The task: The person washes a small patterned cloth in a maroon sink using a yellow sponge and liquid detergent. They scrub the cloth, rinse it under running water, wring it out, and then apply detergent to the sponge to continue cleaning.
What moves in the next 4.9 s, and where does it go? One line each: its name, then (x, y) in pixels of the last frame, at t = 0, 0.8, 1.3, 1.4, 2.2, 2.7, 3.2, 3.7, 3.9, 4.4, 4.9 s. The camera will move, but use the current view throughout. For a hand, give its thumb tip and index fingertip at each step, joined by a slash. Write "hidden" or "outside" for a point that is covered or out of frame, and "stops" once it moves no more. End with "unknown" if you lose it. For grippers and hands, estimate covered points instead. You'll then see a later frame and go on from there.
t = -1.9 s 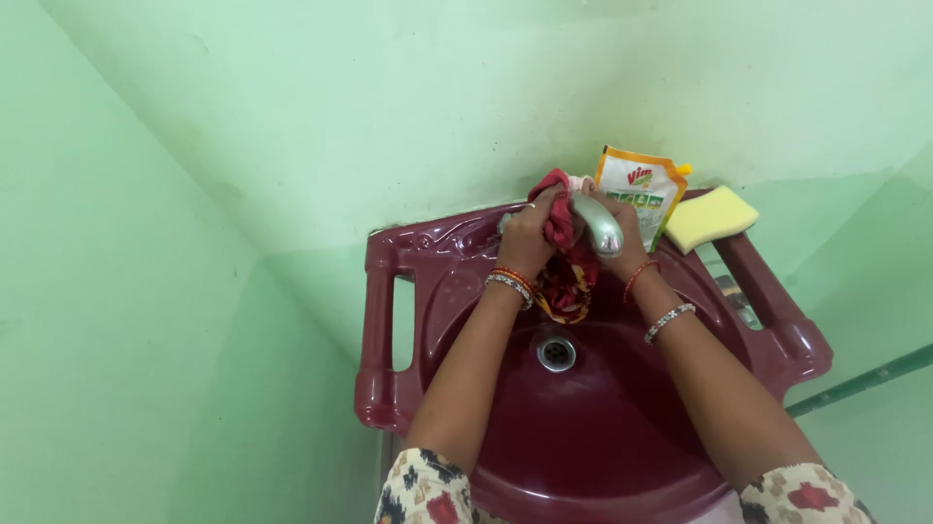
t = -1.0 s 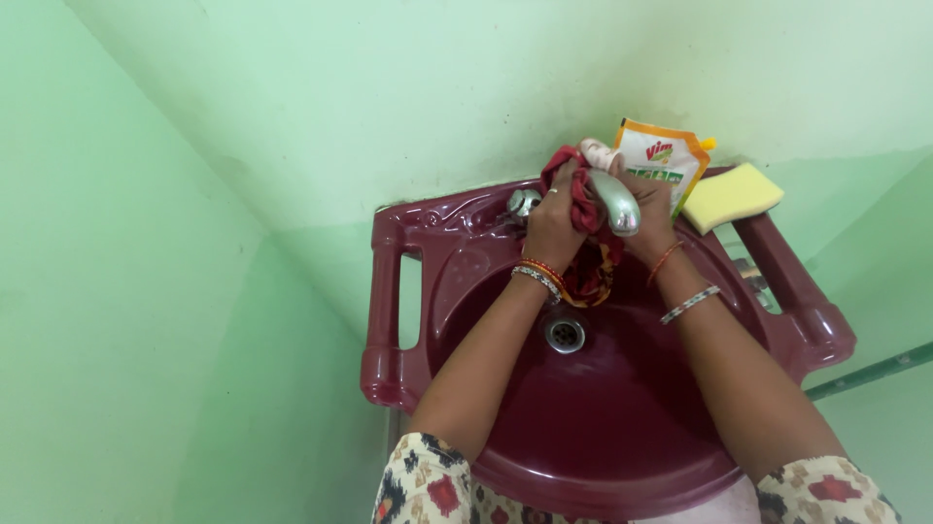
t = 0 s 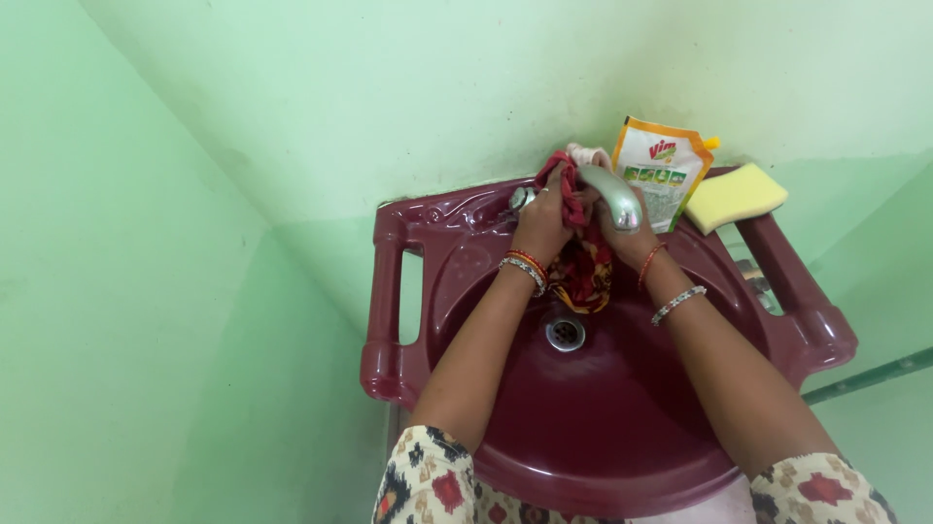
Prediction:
red floral patterned cloth: (580, 245) (595, 228) (607, 230) (598, 226) (587, 280) (583, 272) (603, 282) (585, 282) (583, 282) stops
left hand: (577, 213)/(562, 158) (587, 219)/(565, 158) (595, 220)/(608, 178) (589, 219)/(592, 166) (563, 221)/(538, 177) (587, 223)/(578, 205) (625, 236)/(598, 201) (604, 225)/(596, 200) (610, 231)/(597, 202) (600, 221)/(602, 194) (586, 206)/(585, 188)
right hand: (595, 197)/(581, 189) (610, 171)/(600, 164) (637, 181)/(635, 189) (617, 187)/(618, 177) (576, 219)/(586, 178) (622, 241)/(603, 221) (645, 232)/(662, 221) (639, 214)/(653, 194) (645, 226)/(653, 214) (637, 231)/(638, 222) (611, 210)/(602, 190)

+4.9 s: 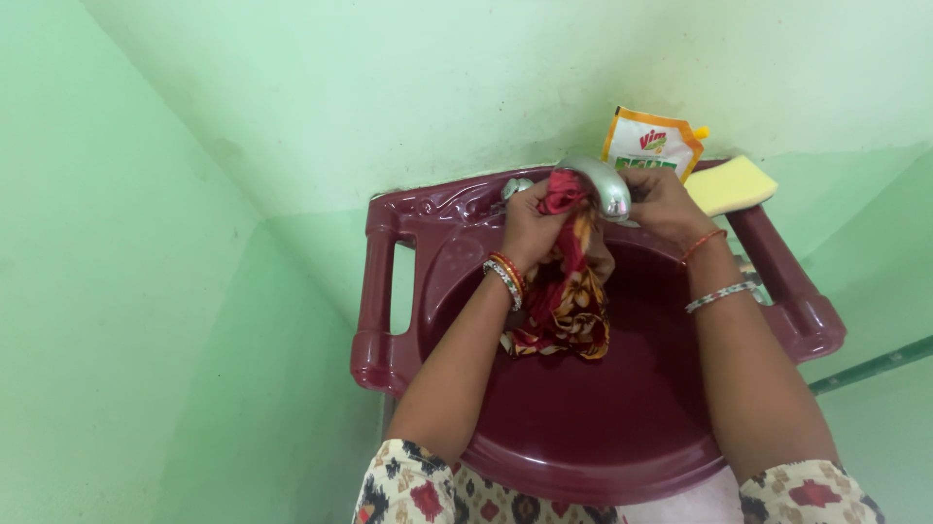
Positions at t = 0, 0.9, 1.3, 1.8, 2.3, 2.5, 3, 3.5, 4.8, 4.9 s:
red floral patterned cloth: (571, 277) (542, 315) (534, 315) (565, 279) (600, 298) (600, 292) (611, 303) (578, 342) (491, 314) (493, 315)
Vim detergent pouch: (649, 157) (649, 157) (649, 157) (649, 157) (650, 167) (655, 165) (679, 198) (607, 281) (454, 203) (456, 202)
left hand: (580, 202)/(579, 184) (510, 268)/(501, 258) (492, 261)/(477, 241) (546, 259)/(543, 248) (626, 234)/(615, 185) (641, 227)/(601, 172) (651, 260)/(641, 227) (586, 329)/(556, 262) (464, 259)/(414, 235) (468, 259)/(419, 241)
right hand: (605, 206)/(596, 186) (529, 275)/(493, 234) (518, 285)/(483, 228) (683, 166)/(699, 163) (667, 191)/(683, 173) (670, 184)/(678, 166) (706, 202)/(707, 198) (645, 283)/(645, 274) (488, 213)/(507, 207) (490, 220)/(507, 213)

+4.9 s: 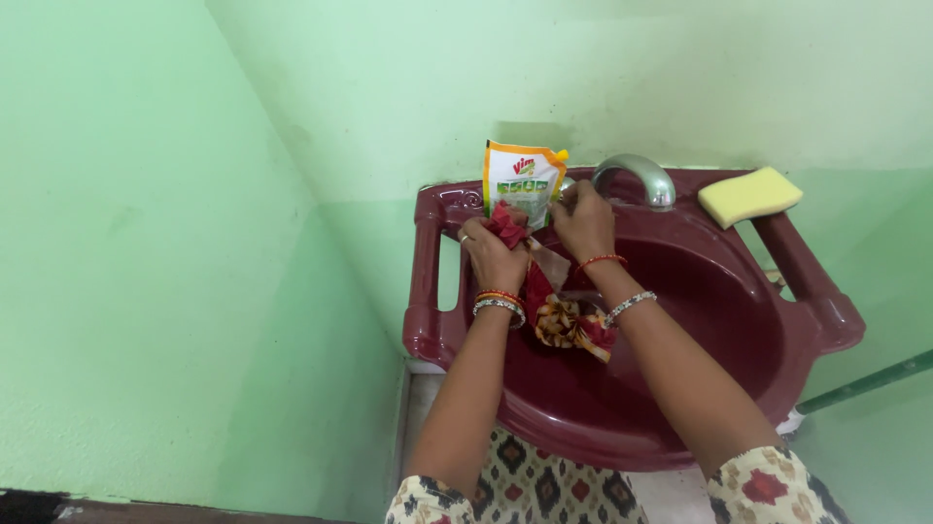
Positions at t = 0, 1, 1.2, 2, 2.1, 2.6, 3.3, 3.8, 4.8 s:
red floral patterned cloth: (550, 294) (635, 300) (632, 297) (664, 297) (658, 298) (650, 301) (662, 305) (654, 306) (654, 300)
left hand: (529, 240)/(484, 221) (651, 259)/(640, 203) (651, 247)/(638, 210) (694, 249)/(674, 220) (670, 248)/(655, 235) (668, 244)/(655, 220) (686, 256)/(682, 225) (688, 250)/(690, 220) (665, 250)/(660, 216)
right hand: (552, 205)/(567, 200) (652, 223)/(649, 187) (650, 217)/(644, 179) (671, 218)/(683, 213) (655, 219)/(657, 202) (624, 212)/(620, 201) (643, 214)/(654, 203) (642, 213)/(654, 207) (630, 216)/(634, 208)

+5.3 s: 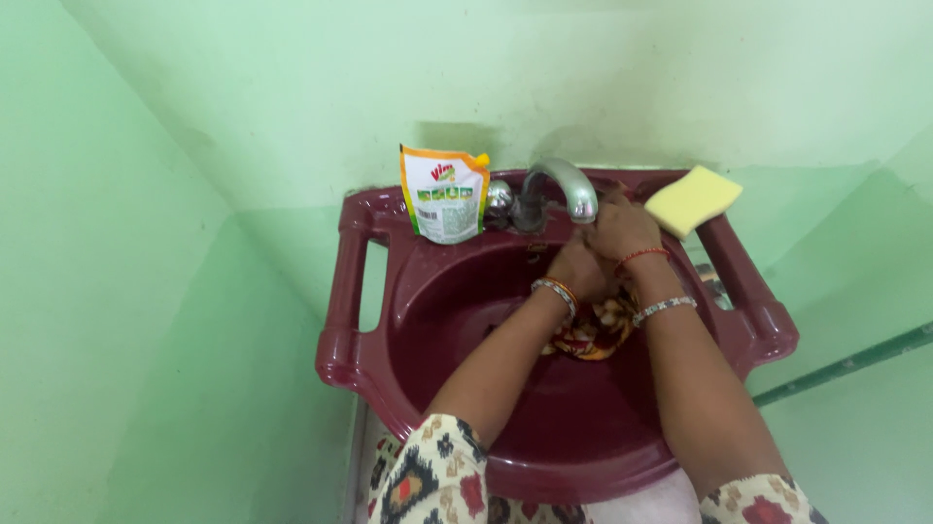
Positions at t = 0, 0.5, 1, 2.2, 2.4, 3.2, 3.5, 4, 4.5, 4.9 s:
red floral patterned cloth: (599, 316) (593, 307) (597, 303) (602, 311) (594, 309) (610, 316) (608, 294) (626, 305) (624, 304) (616, 318)
yellow sponge with green scouring side: (692, 199) (692, 199) (692, 199) (692, 199) (692, 199) (692, 199) (692, 199) (729, 183) (698, 160) (593, 174)
left hand: (621, 272)/(626, 244) (610, 248)/(599, 209) (615, 263)/(618, 229) (619, 259)/(610, 241) (601, 242)/(583, 205) (626, 265)/(623, 235) (600, 238)/(586, 210) (639, 262)/(641, 216) (637, 261)/(641, 215) (638, 267)/(643, 234)
right hand: (584, 227)/(599, 214) (568, 219)/(572, 205) (580, 212)/(607, 191) (591, 208)/(595, 194) (565, 222)/(561, 208) (596, 218)/(599, 201) (614, 204)/(612, 192) (671, 206)/(666, 183) (667, 176)/(671, 168) (578, 216)/(584, 200)

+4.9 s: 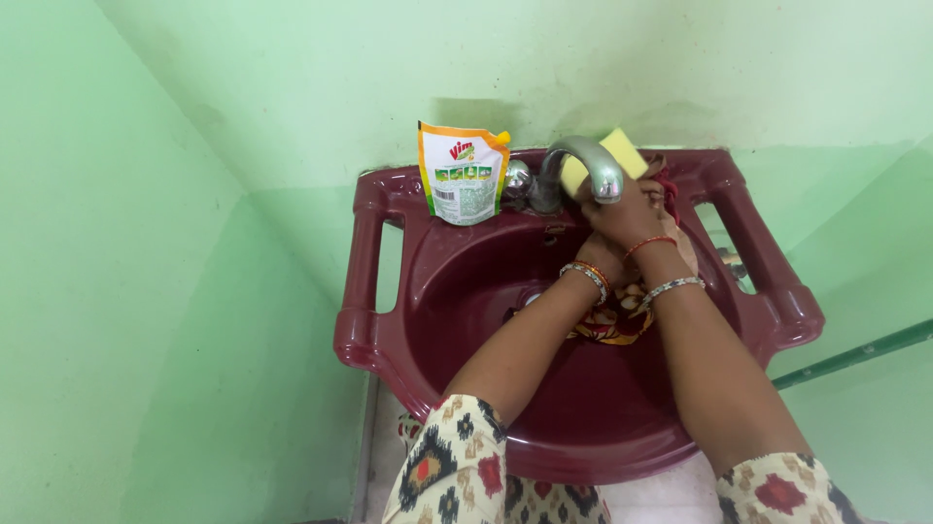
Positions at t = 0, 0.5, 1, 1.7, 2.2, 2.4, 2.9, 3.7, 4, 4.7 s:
red floral patterned cloth: (624, 306) (640, 294) (665, 277) (665, 295) (658, 289) (650, 278) (652, 265) (664, 307) (660, 308) (664, 274)
yellow sponge with green scouring side: (604, 160) (609, 181) stops
left hand: (646, 254)/(652, 222) (675, 249)/(655, 203) (712, 236)/(702, 190) (707, 253)/(691, 196) (694, 238)/(682, 194) (688, 236)/(685, 202) (689, 216)/(694, 189) (704, 262)/(688, 210) (694, 265)/(684, 211) (668, 228)/(663, 177)
right hand: (588, 203)/(593, 187) (651, 217)/(635, 190) (679, 184)/(680, 169) (677, 204)/(674, 181) (664, 197)/(667, 180) (660, 187)/(670, 170) (668, 169)/(704, 142) (672, 213)/(688, 189) (662, 212)/(673, 181) (684, 185)/(676, 170)

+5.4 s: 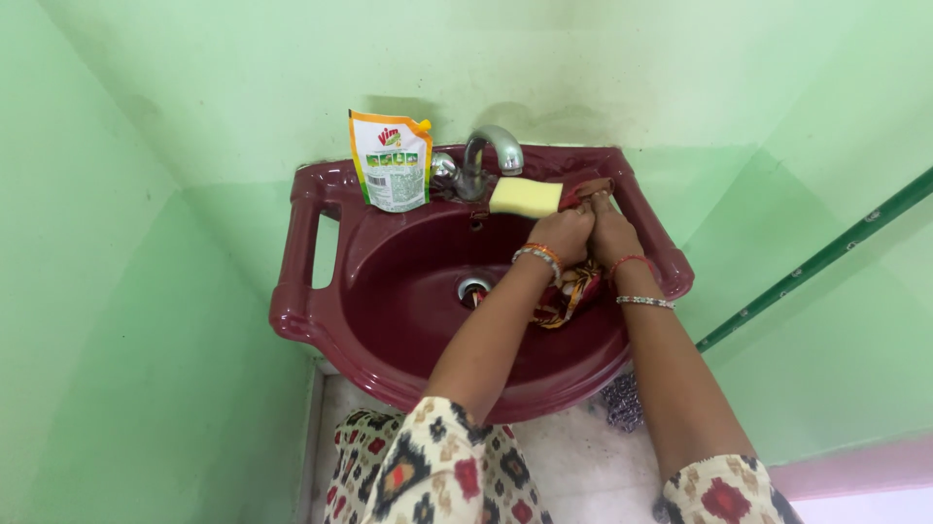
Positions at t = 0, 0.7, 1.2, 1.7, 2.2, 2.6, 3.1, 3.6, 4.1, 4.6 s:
red floral patterned cloth: (577, 277) (567, 261) (570, 262) (573, 282) (578, 267) (578, 267) (614, 178) (598, 219) (615, 192) (617, 182)
yellow sponge with green scouring side: (525, 198) (494, 183) (542, 157) (521, 159) stops
left hand: (576, 241)/(582, 224) (535, 175)/(541, 150) (531, 143)/(534, 134) (579, 246)/(587, 195) (567, 279)/(541, 225) (568, 303)/(557, 298) (571, 174)/(578, 163) (592, 238)/(587, 191) (612, 206)/(613, 169) (610, 187)/(611, 150)
right hand: (596, 216)/(596, 194) (600, 212)/(602, 195) (600, 209)/(604, 197) (599, 227)/(605, 195) (591, 222)/(587, 206) (575, 244)/(588, 212) (648, 162)/(644, 147) (598, 227)/(606, 187) (619, 199)/(625, 164) (622, 188)/(629, 151)

